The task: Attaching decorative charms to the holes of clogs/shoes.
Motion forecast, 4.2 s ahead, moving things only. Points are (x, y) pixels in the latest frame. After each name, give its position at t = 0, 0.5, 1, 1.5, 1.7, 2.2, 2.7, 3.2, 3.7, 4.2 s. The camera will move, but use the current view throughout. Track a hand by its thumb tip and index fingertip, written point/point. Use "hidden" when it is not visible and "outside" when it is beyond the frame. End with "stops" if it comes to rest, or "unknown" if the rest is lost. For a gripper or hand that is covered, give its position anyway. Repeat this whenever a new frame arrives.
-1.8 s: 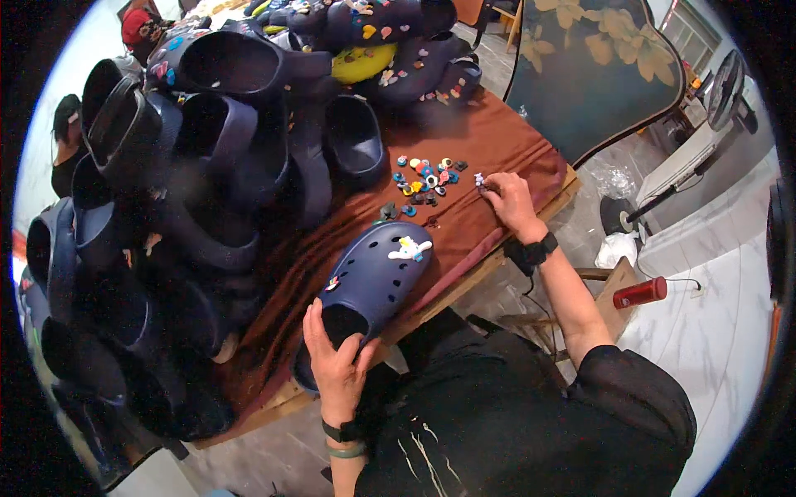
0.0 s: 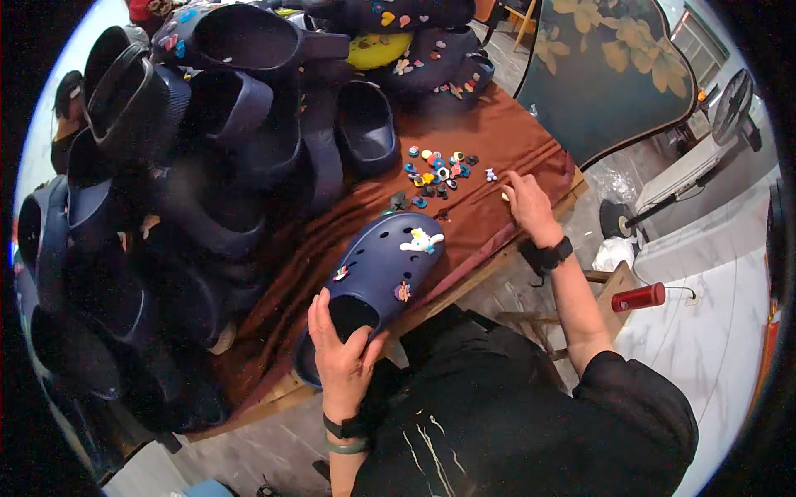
navy blue clog with white bunny charm: (377, 278) (378, 277) (377, 277) (376, 277) (374, 278) (374, 278) (369, 281) (364, 288) (382, 301) (375, 289)
round yellow charm: (505, 196) (501, 202) (399, 277) (401, 268) (391, 274) stops
small white and purple figure charm: (490, 174) (490, 174) (490, 174) (490, 174) (490, 174) (486, 183) (355, 250) (352, 256) (347, 268) (342, 280)
right hand: (504, 187)/(507, 181) (499, 202)/(505, 199) (418, 282)/(411, 274) (424, 302)/(406, 281) (437, 275)/(422, 265) (484, 187)/(483, 178) (366, 254)/(363, 249) (365, 261)/(361, 256) (354, 283)/(348, 277) (427, 179)/(429, 172)

